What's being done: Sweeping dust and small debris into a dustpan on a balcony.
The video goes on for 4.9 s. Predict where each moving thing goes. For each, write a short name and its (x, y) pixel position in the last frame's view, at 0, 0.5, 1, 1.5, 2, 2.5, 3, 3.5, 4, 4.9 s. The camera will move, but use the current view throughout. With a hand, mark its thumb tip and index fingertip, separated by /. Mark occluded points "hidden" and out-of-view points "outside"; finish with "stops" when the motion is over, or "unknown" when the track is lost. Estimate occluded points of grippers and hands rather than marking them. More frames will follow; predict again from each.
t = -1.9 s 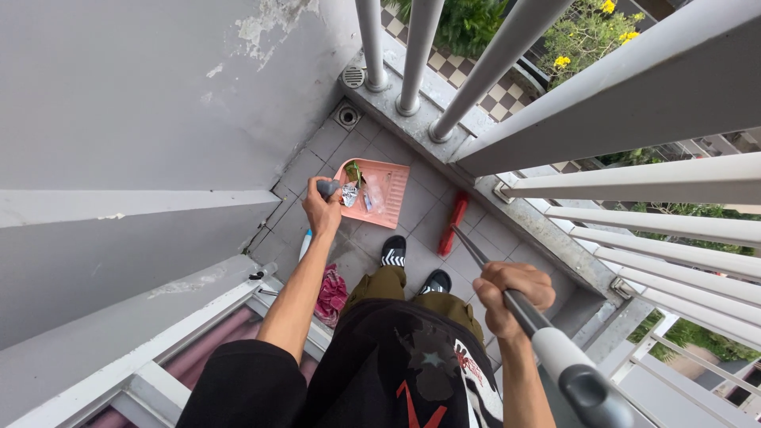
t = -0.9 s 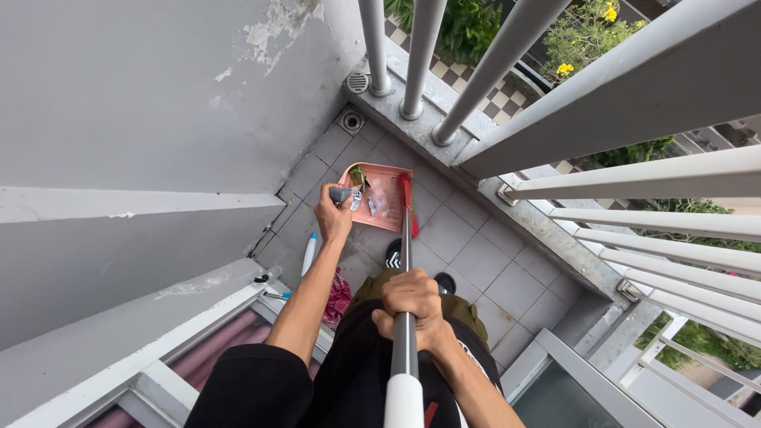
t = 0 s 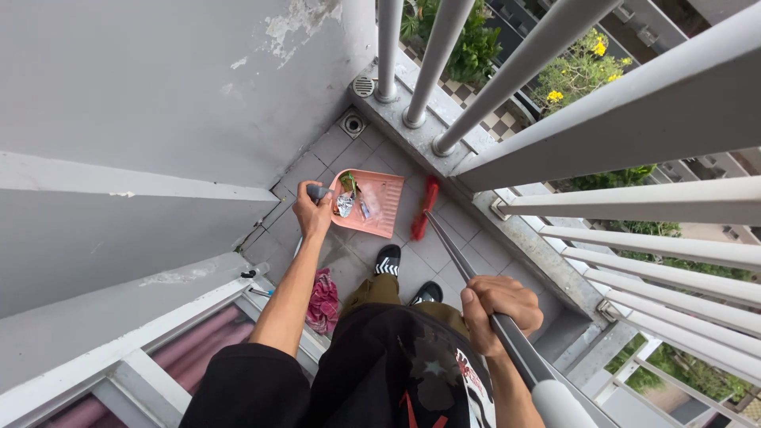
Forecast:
pink long-handled dustpan: (364, 202) (352, 204) (345, 203) (344, 203) (349, 200) (392, 197) (450, 234) (473, 269) (480, 277) (466, 267)
red broom with metal handle: (457, 257) (438, 246) (395, 237) (364, 263) (390, 265) (492, 291) (579, 380) (621, 425) (634, 427) (590, 393)
left hand: (330, 193)/(318, 184) (316, 198)/(304, 192) (309, 203)/(294, 196) (310, 202)/(296, 198) (303, 199)/(289, 191) (345, 178)/(335, 162) (420, 213)/(415, 195) (454, 248)/(449, 235) (470, 260)/(462, 246) (446, 260)/(441, 246)
right hand: (469, 288)/(492, 324) (432, 258)/(446, 285) (363, 283)/(381, 293) (324, 344)/(336, 339) (361, 324)/(388, 340) (498, 318)/(498, 357) (610, 408)/outside outside outside (570, 410)/outside

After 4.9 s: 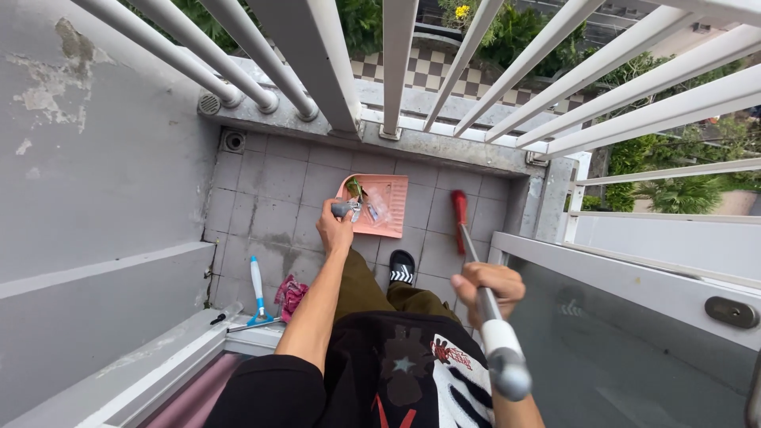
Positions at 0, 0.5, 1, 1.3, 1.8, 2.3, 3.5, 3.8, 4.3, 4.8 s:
pink long-handled dustpan: (372, 204) (374, 205) (377, 206) (379, 204) (381, 206) (383, 202) (385, 203) (389, 204) (400, 209) (400, 212)
red broom with metal handle: (471, 252) (422, 256) (406, 262) (415, 263) (464, 251) (468, 240) (407, 263) (437, 261) (493, 273) (509, 262)
left hand: (351, 211)/(339, 202) (343, 218)/(330, 206) (344, 218)/(333, 207) (340, 216)/(328, 204) (336, 208)/(324, 199) (340, 207)/(327, 198) (341, 211)/(328, 201) (338, 208)/(328, 199) (346, 207)/(338, 195) (348, 212)/(340, 202)
right hand: (459, 278)/(478, 300) (377, 292)/(404, 304) (361, 317)/(390, 325) (367, 311)/(397, 329) (411, 277)/(435, 302) (396, 272)/(431, 286) (342, 339)/(385, 329) (384, 314)/(416, 327) (445, 285)/(462, 310) (445, 263)/(467, 288)

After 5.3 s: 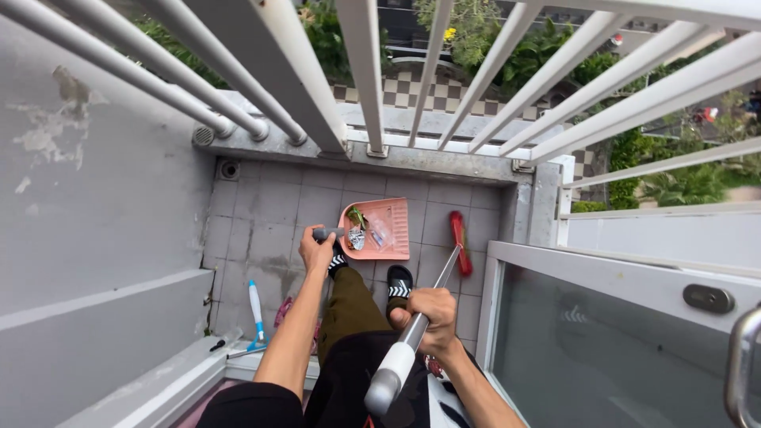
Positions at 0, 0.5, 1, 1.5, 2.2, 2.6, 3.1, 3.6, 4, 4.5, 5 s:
red broom with metal handle: (445, 276) (400, 277) (395, 282) (446, 277) (486, 264) (464, 259) (440, 260) (448, 265) (480, 264) (490, 254) (439, 269)
left hand: (332, 233)/(321, 227) (334, 234)/(322, 227) (336, 233)/(324, 224) (333, 227)/(322, 216) (341, 223)/(332, 211) (349, 222)/(339, 210) (350, 222)/(338, 210) (340, 224)/(330, 215) (338, 228)/(328, 219) stops
right hand: (389, 312)/(420, 321) (354, 341)/(390, 338) (347, 340)/(387, 342) (454, 309)/(465, 330) (514, 285)/(511, 297) (472, 271)/(484, 301) (466, 277)/(479, 305) (494, 282)/(499, 318) (523, 275)/(524, 309) (496, 267)/(510, 295) (424, 307)/(446, 328)

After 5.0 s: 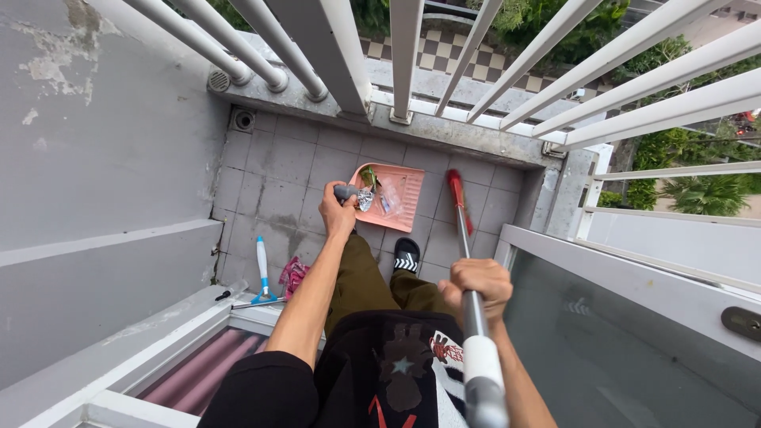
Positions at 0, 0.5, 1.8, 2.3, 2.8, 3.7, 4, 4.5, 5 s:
red broom with metal handle: (464, 241) (432, 255) (462, 263) (525, 249) (553, 243) (492, 221) (476, 234) (451, 255) (442, 260)
right hand: (444, 278)/(464, 302) (401, 311)/(428, 323) (477, 334)/(490, 358) (577, 298)/(579, 329) (600, 249)/(592, 275) (483, 234)/(495, 264) (450, 260)/(470, 287) (417, 300)/(443, 318) (411, 309)/(440, 325)

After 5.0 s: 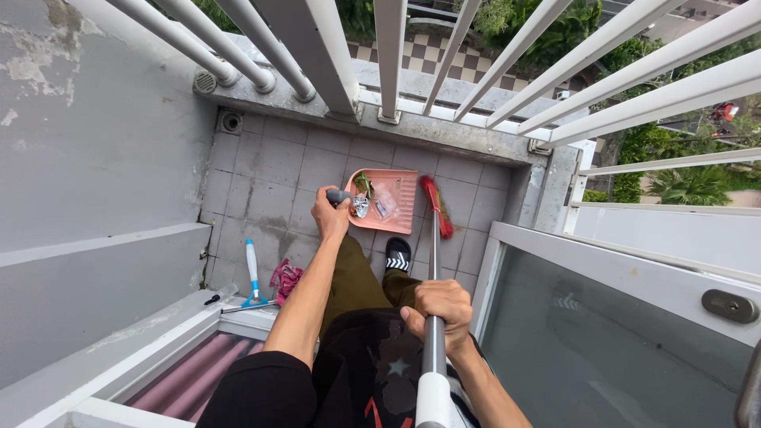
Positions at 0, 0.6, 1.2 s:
right hand: (404, 308)/(433, 324) (415, 308)/(439, 325) (423, 309)/(445, 328)

